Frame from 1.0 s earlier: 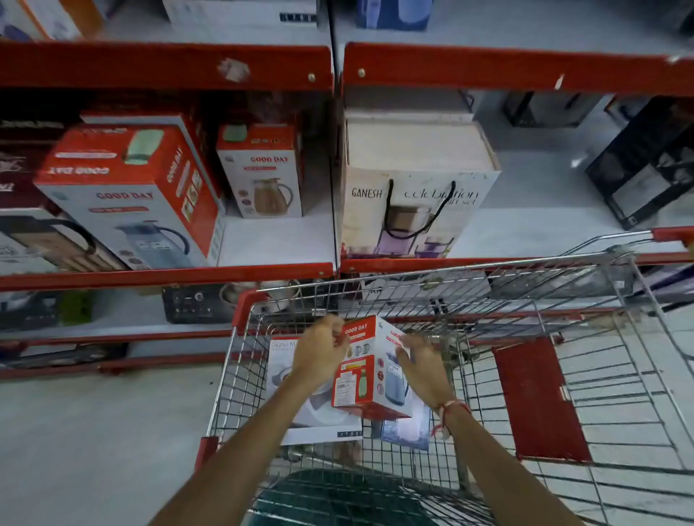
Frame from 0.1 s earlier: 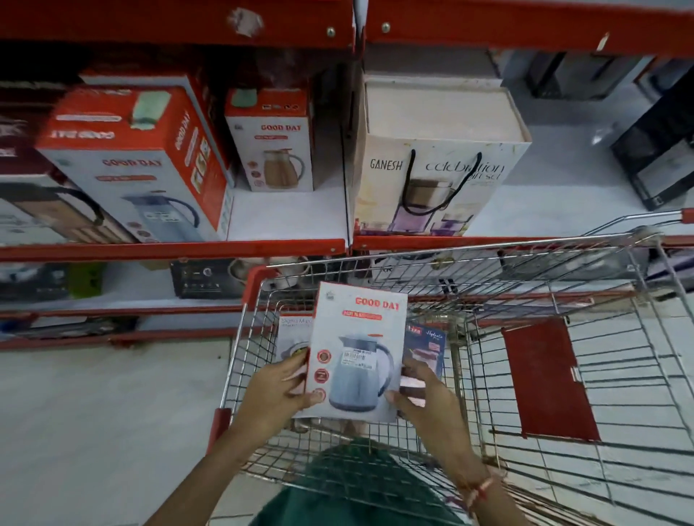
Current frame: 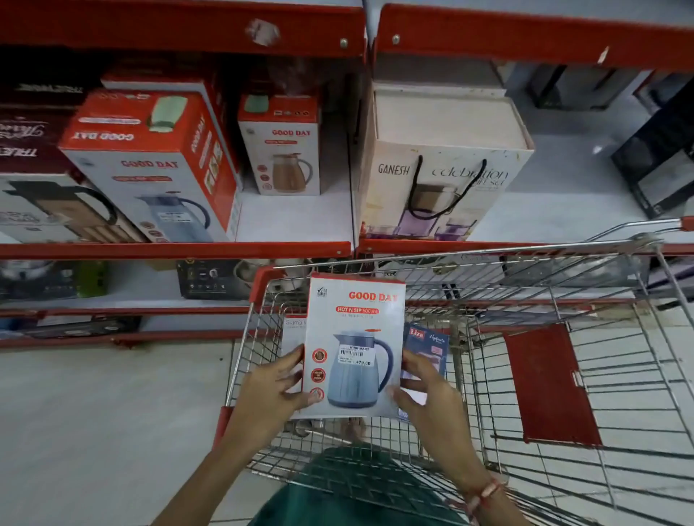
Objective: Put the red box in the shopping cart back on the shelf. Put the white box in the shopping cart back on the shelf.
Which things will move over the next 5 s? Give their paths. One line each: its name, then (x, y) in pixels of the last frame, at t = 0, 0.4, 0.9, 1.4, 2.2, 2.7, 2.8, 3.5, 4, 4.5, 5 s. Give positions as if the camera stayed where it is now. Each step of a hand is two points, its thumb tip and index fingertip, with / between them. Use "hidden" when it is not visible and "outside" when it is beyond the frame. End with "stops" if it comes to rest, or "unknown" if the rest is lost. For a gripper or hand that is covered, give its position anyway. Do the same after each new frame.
red and white Good Day jug box: (354, 345) (318, 266) (277, 174) stops
white Rishabh casserole box: (294, 338) (294, 338) (294, 338) (294, 338) (319, 342) (308, 343) (304, 349) (259, 220) outside outside outside
left hand: (326, 398)/(313, 342) (281, 330)/(272, 293) (248, 218)/(237, 206) (259, 237)/(242, 217) (302, 377)/(285, 366) (277, 374)/(269, 361) (270, 377)/(261, 360) (199, 264)/(176, 209) outside outside (213, 27)/outside
right hand: (393, 389)/(394, 354) (360, 319)/(363, 297) (316, 223)/(324, 211) (319, 229)/(325, 218) (355, 365)/(367, 355) (368, 356)/(367, 330) (374, 359)/(375, 324) (367, 245)/(394, 181) outside outside (362, 68)/(368, 7)

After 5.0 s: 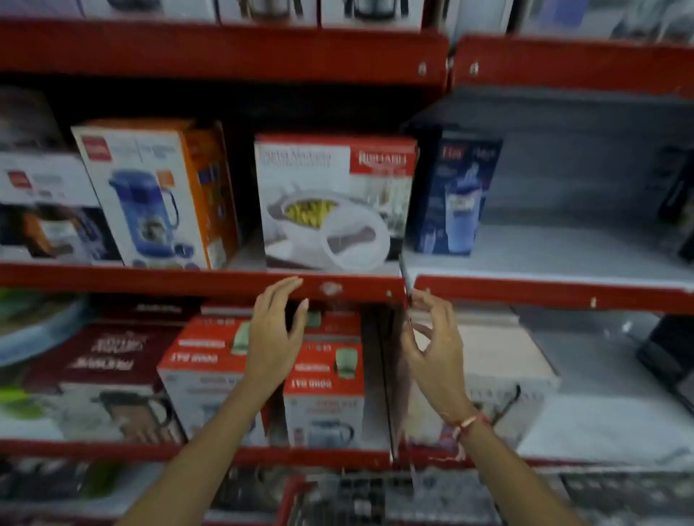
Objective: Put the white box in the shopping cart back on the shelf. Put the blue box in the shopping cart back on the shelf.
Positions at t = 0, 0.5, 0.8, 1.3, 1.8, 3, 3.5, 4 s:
blue Liza tumbler box: outside outside outside outside outside (487, 196) (482, 206) (482, 206)
left hand: (304, 300)/(300, 279) outside outside outside outside (453, 242)/(433, 181) (423, 236)/(421, 201) (285, 228)/(259, 200)
right hand: (409, 324)/(413, 291) outside outside outside outside (506, 227)/(519, 206) (495, 228)/(518, 205) (369, 269)/(416, 205)

